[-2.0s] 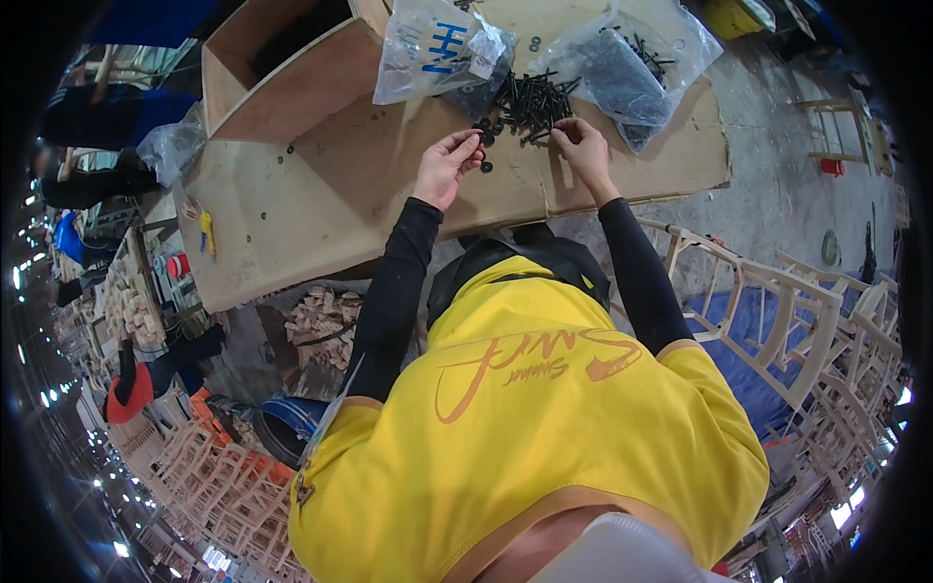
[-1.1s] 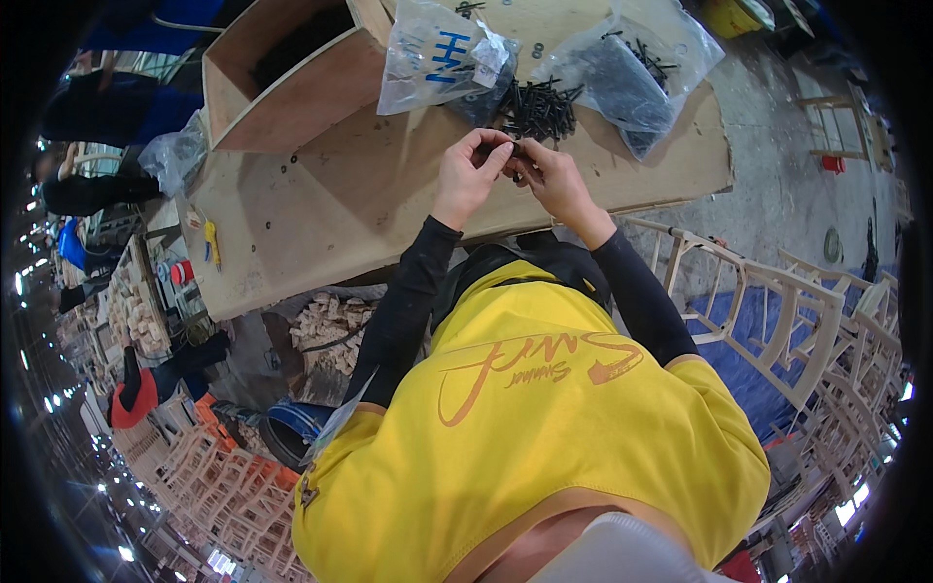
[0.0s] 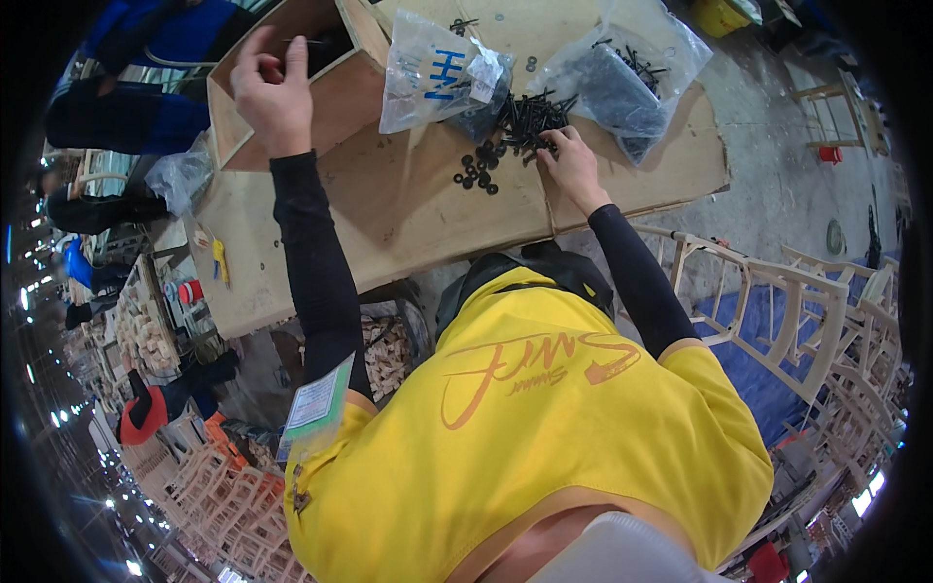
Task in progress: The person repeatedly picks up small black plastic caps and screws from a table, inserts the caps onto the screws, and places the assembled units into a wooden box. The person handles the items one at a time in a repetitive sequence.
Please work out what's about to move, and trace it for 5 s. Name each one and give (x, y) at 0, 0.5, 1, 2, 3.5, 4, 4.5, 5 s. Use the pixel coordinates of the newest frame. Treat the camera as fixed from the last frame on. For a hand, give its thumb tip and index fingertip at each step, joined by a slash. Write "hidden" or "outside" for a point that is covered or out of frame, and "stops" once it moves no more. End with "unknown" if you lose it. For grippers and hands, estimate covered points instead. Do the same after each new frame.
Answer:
black screw: (542, 144) (518, 147) (511, 169) hidden hidden hidden hidden hidden
black screw: hidden hidden hidden hidden hidden (542, 156) (525, 173) (500, 177)
black ring cap: hidden hidden hidden hidden (468, 184) (469, 184) (458, 176) (490, 173)
left hand: (298, 43)/(284, 38) (504, 154)/(505, 146) (506, 159)/(509, 149) (317, 51)/(312, 40) (416, 102)/(411, 94) (476, 192)/(475, 181) (458, 178)/(458, 174) (485, 177)/(488, 174)
right hand: (542, 151)/(544, 139) (529, 148)/(532, 142) (510, 179)/(513, 168) (559, 136)/(552, 123) (526, 172)/(523, 149) (540, 164)/(539, 153) (522, 172)/(520, 166) (511, 171)/(503, 169)

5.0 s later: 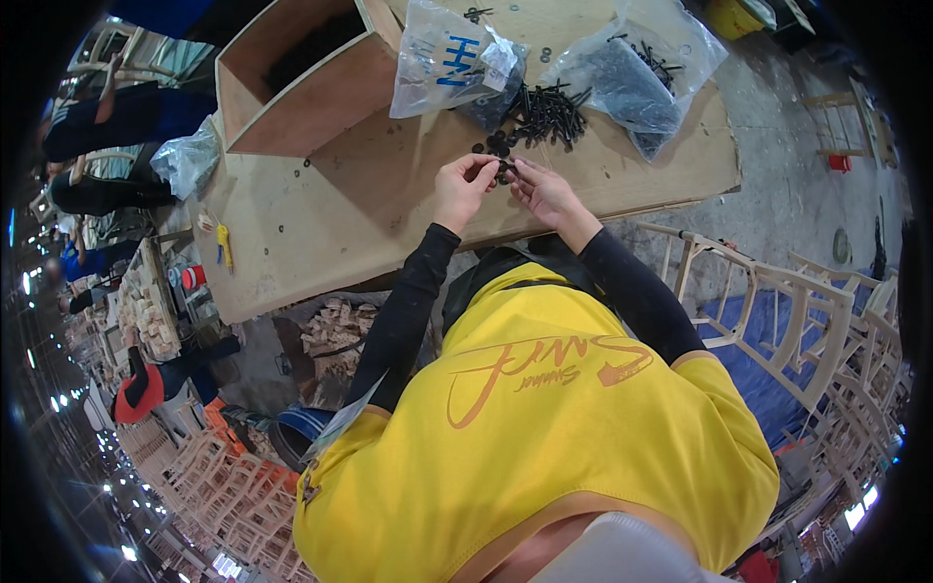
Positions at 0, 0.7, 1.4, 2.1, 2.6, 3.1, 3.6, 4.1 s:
black ring cap: hidden hidden (489, 174) (496, 149) (489, 146) (518, 135) (518, 139) (513, 145)
left hand: (494, 166)/(497, 163) (382, 72)/(375, 63) (493, 180)/(489, 171) (497, 153)/(501, 154) (487, 150)/(488, 148) (510, 140)/(515, 132) (516, 146)/(513, 138) (506, 148)/(507, 141)
right hand: (521, 161)/(512, 159) (539, 150)/(536, 139) (547, 135)/(548, 126) (536, 130)/(549, 112) (525, 134)/(538, 123) (529, 139)/(536, 121) (521, 154)/(525, 119) (516, 156)/(519, 119)

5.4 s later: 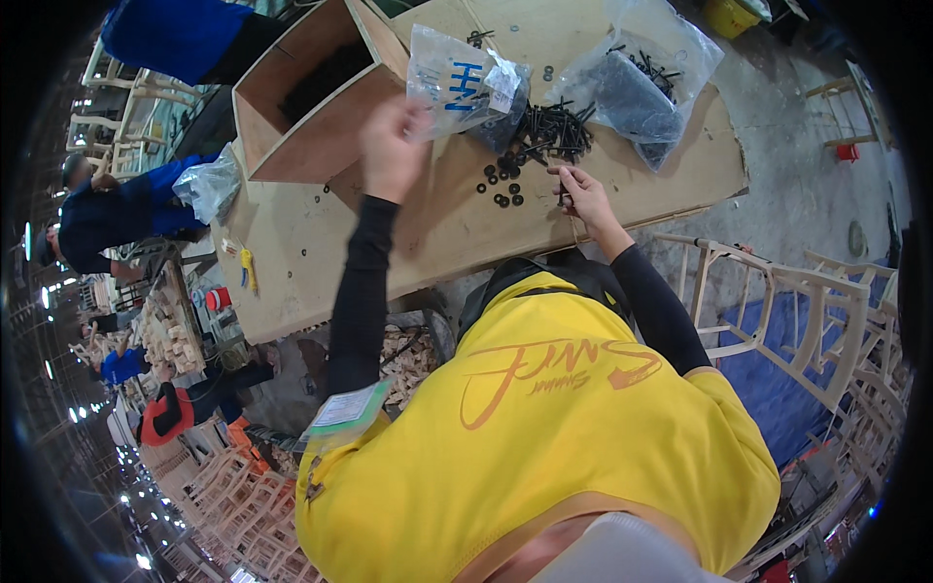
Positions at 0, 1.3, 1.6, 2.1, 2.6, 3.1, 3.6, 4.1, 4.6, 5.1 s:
black screw: hidden hidden (561, 154) (548, 171) (540, 185) (523, 196) hidden hidden hidden hidden
black ring cap: hidden hidden (504, 202) (503, 203) (527, 185) (524, 194) hidden hidden hidden hidden
black ring cap: hidden hidden hidden hidden hidden hidden hidden hidden (474, 155) (518, 167)
left hand: (425, 113)/(417, 102) (427, 112)/(422, 106) (408, 111)/(403, 101) (505, 205)/(499, 198) (524, 194)/(526, 187) (515, 190)/(515, 177) (506, 196)/(509, 176) (271, 83)/(265, 81) (469, 156)/(473, 146) (513, 168)/(516, 160)
right hand: (560, 173)/(550, 170) (540, 175)/(535, 153) (563, 157)/(562, 147) (544, 176)/(542, 167) (536, 186)/(534, 180) (540, 200)/(533, 198) (539, 197)/(527, 198) (552, 158)/(557, 148) (578, 149)/(585, 134) (582, 160)/(598, 157)

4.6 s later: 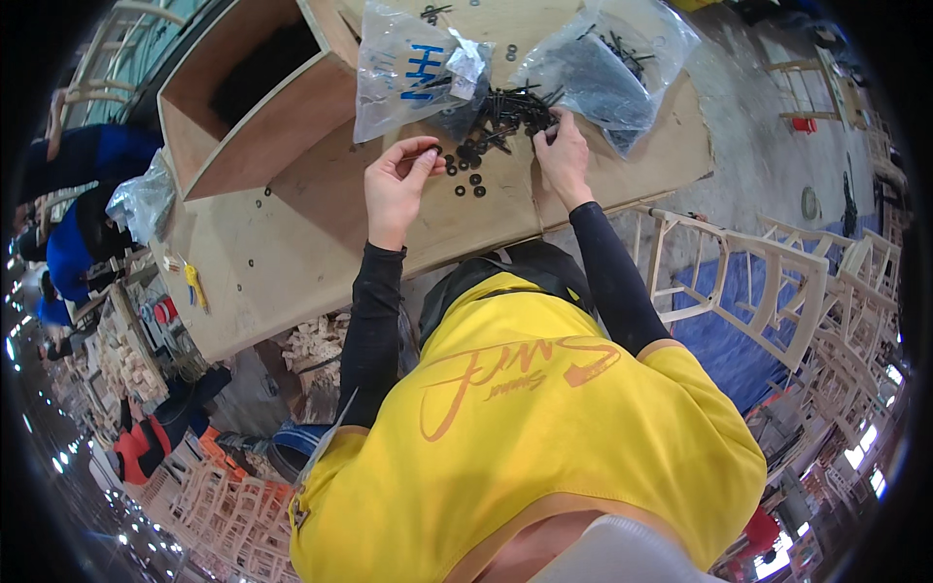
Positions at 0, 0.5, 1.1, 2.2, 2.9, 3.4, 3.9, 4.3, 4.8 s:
black screw: (551, 131) (553, 143) (544, 171) hidden hidden hidden hidden hidden hidden
black ring cap: (436, 150) (483, 161) (539, 168) hidden hidden hidden hidden hidden hidden
black screw: hidden hidden hidden hidden hidden (549, 144) (582, 149) (537, 160) (511, 169)
black ring cap: hidden hidden hidden hidden hidden (471, 168) (480, 169) (521, 163) (511, 163)
left hand: (431, 152)/(434, 140) (479, 163)/(481, 152) (533, 170)/(536, 159) (540, 196)/(540, 193) (286, 10)/(267, 2) (475, 185)/(478, 170) (475, 171)/(479, 163) (517, 167)/(521, 161) (506, 163)/(510, 157)
right hand: (541, 133)/(549, 116) (545, 144)/(561, 141) (533, 175)/(537, 159) (540, 215)/(566, 181) (550, 168)/(562, 142) (543, 153)/(550, 135) (574, 143)/(572, 138) (558, 163)/(545, 162) (523, 164)/(511, 165)

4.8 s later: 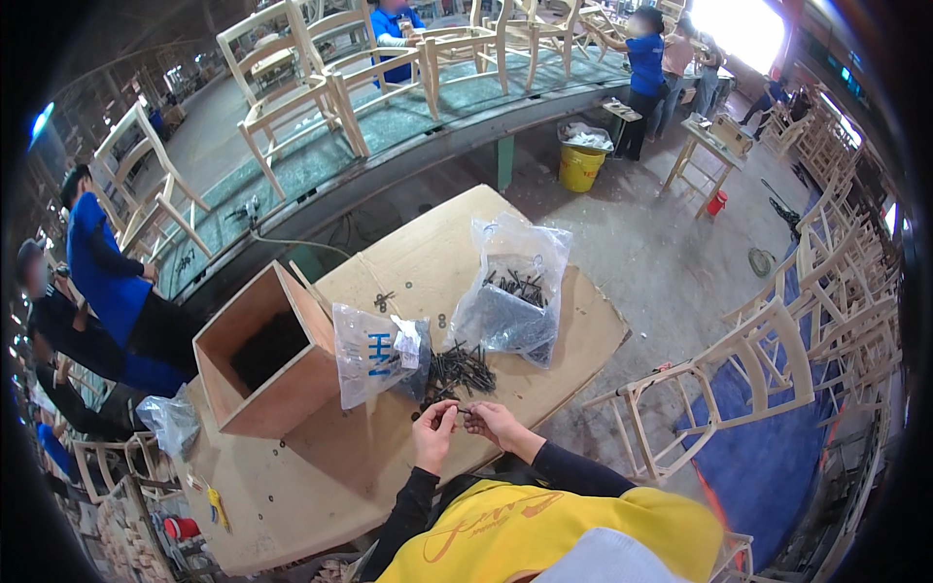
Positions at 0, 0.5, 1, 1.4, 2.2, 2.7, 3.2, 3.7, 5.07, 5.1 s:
black screw: hidden hidden hidden (487, 369) (463, 377) (456, 394) (453, 398) (430, 397) hidden hidden
black ring cap: hidden hidden hidden (413, 415) (429, 382) (447, 388) (446, 396) (424, 395) hidden hidden
left hand: (452, 407)/(455, 403) (448, 414)/(444, 409) (345, 377)/(348, 363) (410, 416)/(410, 407) (427, 387)/(427, 381) (444, 391)/(443, 385) (442, 402)/(440, 398) (424, 401)/(419, 396) (439, 420)/(441, 416) (437, 420)/(439, 415)
right hand: (472, 405)/(464, 408) (458, 413)/(448, 417) (472, 384)/(471, 367) (487, 372)/(485, 364) (472, 380)/(462, 371) (468, 396)/(457, 394) (464, 396)/(455, 394) (462, 391)/(455, 389) (465, 415)/(463, 415) (466, 414)/(464, 415)

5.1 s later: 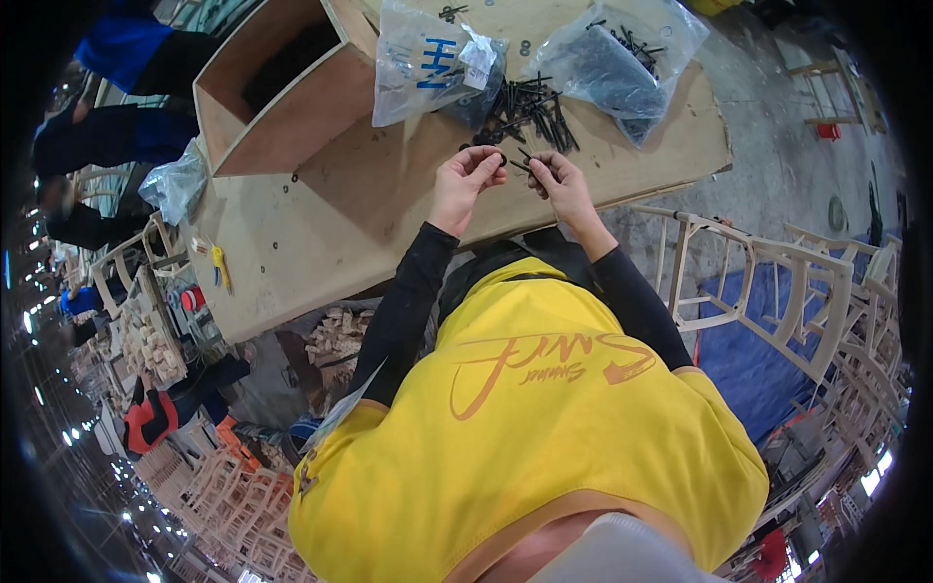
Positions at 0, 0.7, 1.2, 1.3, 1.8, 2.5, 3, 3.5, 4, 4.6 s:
black screw: (520, 166) (508, 166) (383, 75) hidden hidden hidden hidden hidden hidden hidden
black ring cap: (501, 159) (495, 154) (386, 74) hidden hidden hidden hidden hidden hidden hidden
black screw: (526, 154) (514, 160) (538, 154) (542, 159) (538, 159) (521, 172) (517, 175) hidden hidden hidden
black screw: hidden hidden hidden hidden hidden hidden hidden hidden (526, 130) (540, 161)
left hand: (495, 159)/(499, 154) (499, 161)/(497, 154) (391, 80)/(387, 73) (361, 57)/(359, 52) (427, 110)/(424, 100) (504, 165)/(503, 162) (505, 173)/(504, 167) (380, 69)/(370, 64) (468, 153)/(463, 147) (475, 161)/(479, 159)
right hand: (531, 162)/(527, 162) (522, 167)/(517, 166) (540, 160)/(535, 161) (544, 160)/(540, 163) (541, 164)/(538, 165) (518, 178)/(521, 171) (514, 182)/(515, 175) (528, 135)/(521, 119) (530, 136)/(524, 127) (547, 171)/(544, 160)

